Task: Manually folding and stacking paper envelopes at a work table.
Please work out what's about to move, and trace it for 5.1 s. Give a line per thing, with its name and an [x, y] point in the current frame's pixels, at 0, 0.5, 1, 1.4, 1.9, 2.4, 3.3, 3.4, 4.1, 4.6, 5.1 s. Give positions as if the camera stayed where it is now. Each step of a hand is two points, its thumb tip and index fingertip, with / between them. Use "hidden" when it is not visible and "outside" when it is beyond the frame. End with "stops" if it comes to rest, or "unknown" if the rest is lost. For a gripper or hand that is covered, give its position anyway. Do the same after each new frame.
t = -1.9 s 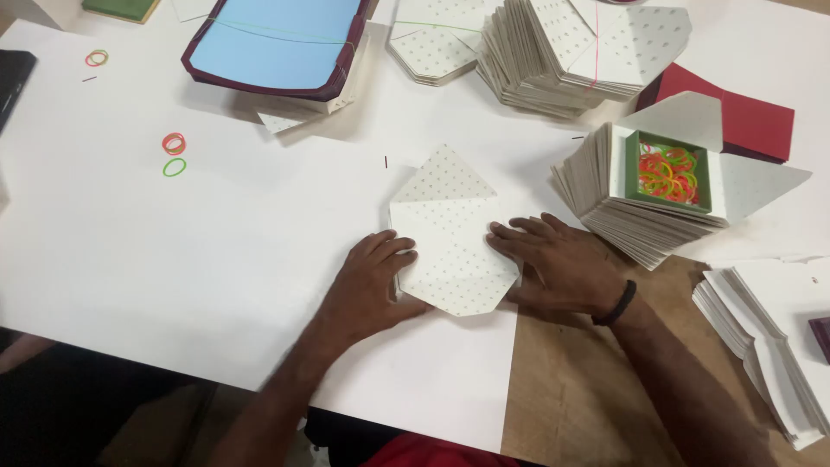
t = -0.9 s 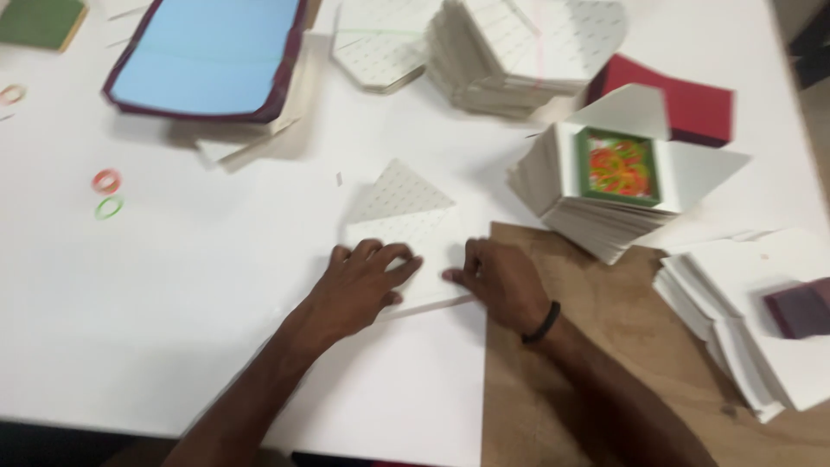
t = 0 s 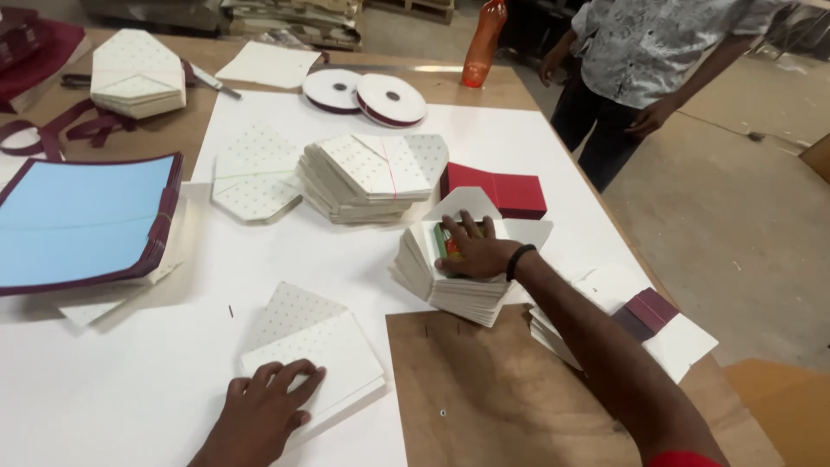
left hand: [304, 422]/[318, 375] [305, 417]/[318, 371] [307, 413]/[318, 368] [306, 408]/[315, 369] [300, 422]/[318, 377] [307, 395]/[315, 368] [303, 417]/[316, 370] stops
right hand: [438, 266]/[446, 221] [435, 265]/[446, 218] [437, 254]/[449, 213] [434, 255]/[446, 216] [444, 248]/[440, 218] [448, 242]/[445, 221] [448, 245]/[445, 232] [449, 246]/[446, 233] [444, 246]/[443, 232] [451, 237]/[448, 231] [456, 241]/[454, 234]

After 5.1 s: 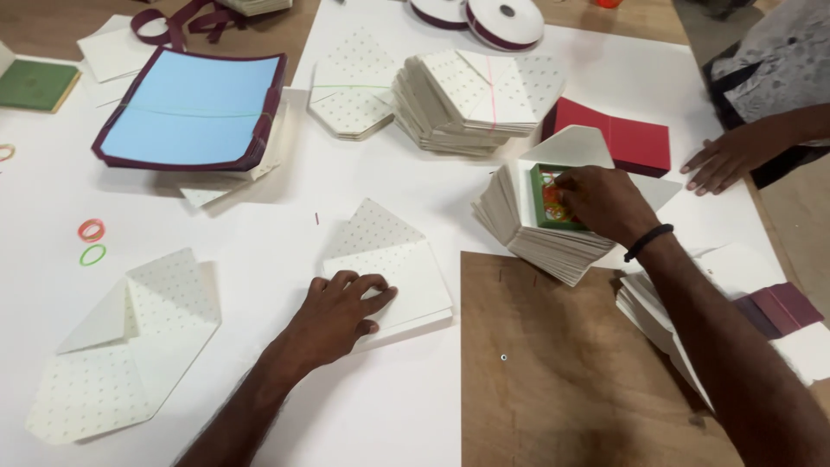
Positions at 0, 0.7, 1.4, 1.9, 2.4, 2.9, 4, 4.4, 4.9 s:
left hand: [374, 332]/[391, 297] [363, 315]/[415, 293] [363, 318]/[416, 292] [369, 315]/[419, 290] [387, 318]/[437, 295] [373, 334]/[442, 295] [385, 328]/[449, 306] [375, 331]/[375, 315] [358, 358]/[359, 334]
right hand: [562, 194]/[560, 186] [563, 184]/[566, 168] [531, 205]/[551, 167] [534, 203]/[551, 166] [530, 203]/[552, 163] [529, 200]/[547, 166] [534, 198]/[548, 166] stops

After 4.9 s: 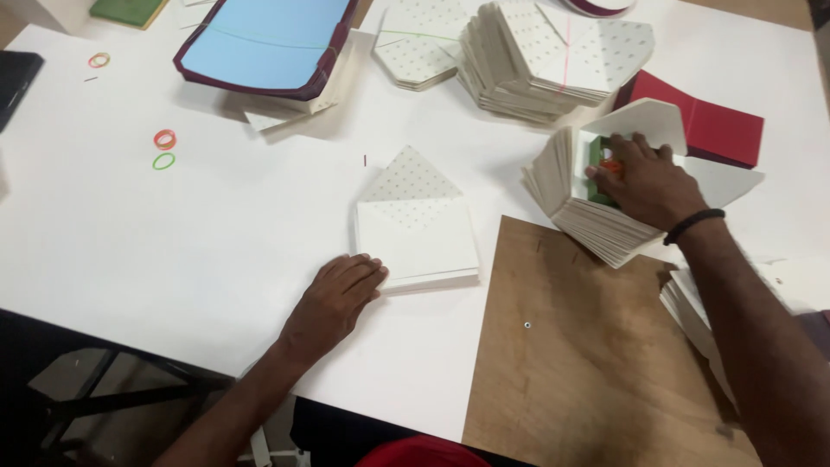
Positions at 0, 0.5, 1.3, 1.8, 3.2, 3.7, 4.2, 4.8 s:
green box of rubber bands: [617, 171] [617, 171] [617, 171] [617, 171] [625, 167] [352, 152] [148, 184] [149, 177]
left hand: [380, 295]/[385, 273] [364, 291]/[377, 278] [367, 271]/[371, 276] [360, 285]/[389, 260] [437, 247]/[430, 241] [426, 229]/[427, 222] [436, 244]/[438, 233] [413, 240]/[427, 233]
right hand: [589, 174]/[609, 143] [590, 170]/[614, 142] [588, 168]/[609, 142] [586, 169]/[605, 140] [610, 196]/[628, 136] [364, 209]/[328, 128] [144, 219]/[149, 186] [411, 209]/[402, 193]

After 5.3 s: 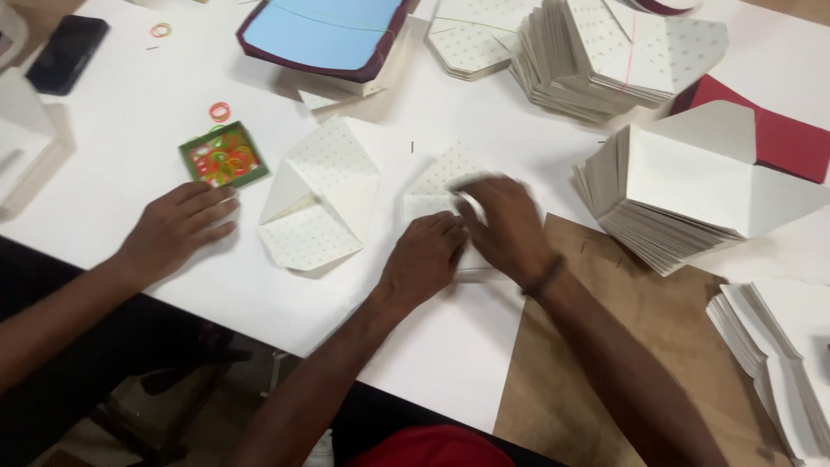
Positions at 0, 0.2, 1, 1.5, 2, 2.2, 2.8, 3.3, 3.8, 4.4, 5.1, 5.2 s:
white dotted envelope: [320, 197] [320, 207] [473, 216] [469, 224] [473, 227] [470, 227] [482, 255] [493, 234] [467, 230] [473, 223] [476, 230] [476, 230]
left hand: [461, 244]/[464, 232] [453, 257]/[452, 246] [409, 261]/[420, 241] [435, 251]/[452, 235] [436, 258]/[466, 235] [433, 252]/[469, 239] [693, 162]/[706, 176] [482, 271]/[503, 255] [454, 278]/[489, 245] [454, 279]/[468, 244] [468, 283]/[471, 269] [465, 282]/[470, 270]
right hand: [460, 208]/[456, 194] [357, 182]/[368, 164] [503, 177]/[508, 171] [495, 185]/[500, 166] [506, 248]/[498, 235] [524, 253]/[496, 234] [502, 255]/[503, 230] [505, 257]/[499, 236] [510, 301]/[507, 253] [492, 264]/[487, 242] [593, 245]/[587, 223] [725, 181]/[735, 159]

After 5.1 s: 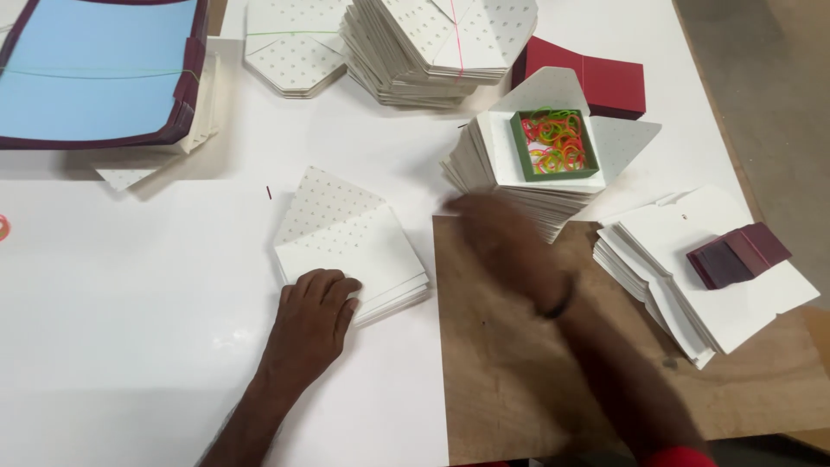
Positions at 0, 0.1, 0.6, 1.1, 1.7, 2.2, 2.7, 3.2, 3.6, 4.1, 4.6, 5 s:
green box of rubber bands: [554, 144] [554, 144] [554, 144] [554, 144] [554, 144] [554, 146] [555, 137] [544, 150] [542, 154] [576, 160] [604, 172] [579, 153]
left hand: [358, 303]/[357, 288] [355, 303]/[357, 288] [358, 303]/[359, 289] [357, 303]/[357, 289] [354, 300]/[356, 287] [355, 300]/[356, 286] [352, 298]/[354, 284] [351, 293]/[353, 282] [357, 296]/[357, 280] [347, 277]/[341, 278] [355, 299]/[357, 286] [357, 299]/[359, 286]
right hand: [465, 229]/[452, 210] [558, 138]/[559, 117] [534, 170]/[531, 132] [541, 170]/[527, 130] [545, 142]/[534, 127] [547, 154]/[536, 141] [533, 157]/[546, 162] [524, 171]/[528, 167] [535, 167]/[536, 169] [551, 180]/[551, 169] [582, 198]/[591, 189] [551, 180]/[562, 171]

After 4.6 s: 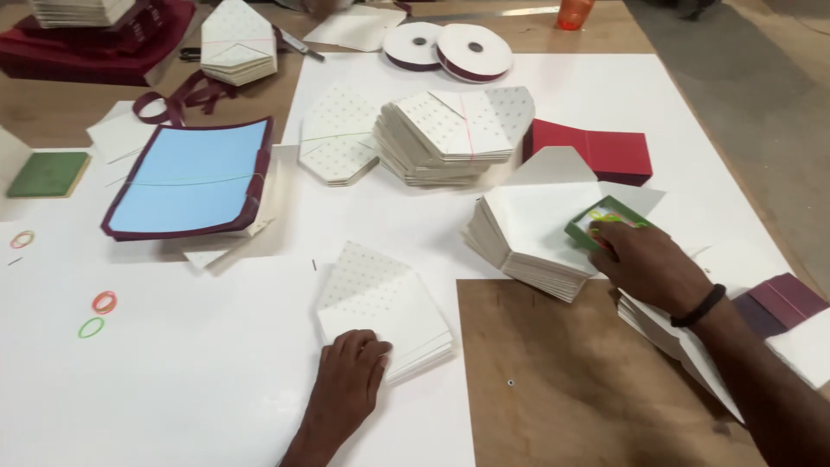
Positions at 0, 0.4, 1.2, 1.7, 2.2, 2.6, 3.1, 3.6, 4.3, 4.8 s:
white dotted envelope: [380, 310] [380, 310] [380, 310] [380, 310] [380, 310] [380, 310] [368, 306] [375, 305] [388, 331] [391, 333]
green box of rubber bands: [610, 230] [584, 214] [560, 216] [557, 210] stops
left hand: [385, 362]/[387, 349] [386, 362]/[388, 350] [388, 363]/[389, 352] [391, 365]/[392, 351] [391, 363]/[392, 349] [388, 360]/[387, 349] [376, 354]/[323, 316] [379, 357]/[328, 314] [367, 360]/[329, 315] [378, 374]/[344, 332]
right hand: [592, 255]/[602, 246] [561, 241]/[571, 231] [568, 202]/[551, 191] [637, 218]/[637, 211] [607, 299]/[608, 298] [605, 210]/[596, 192] [403, 321]/[430, 297] [389, 310]/[424, 268] [410, 334]/[428, 274] [410, 353]/[408, 307]

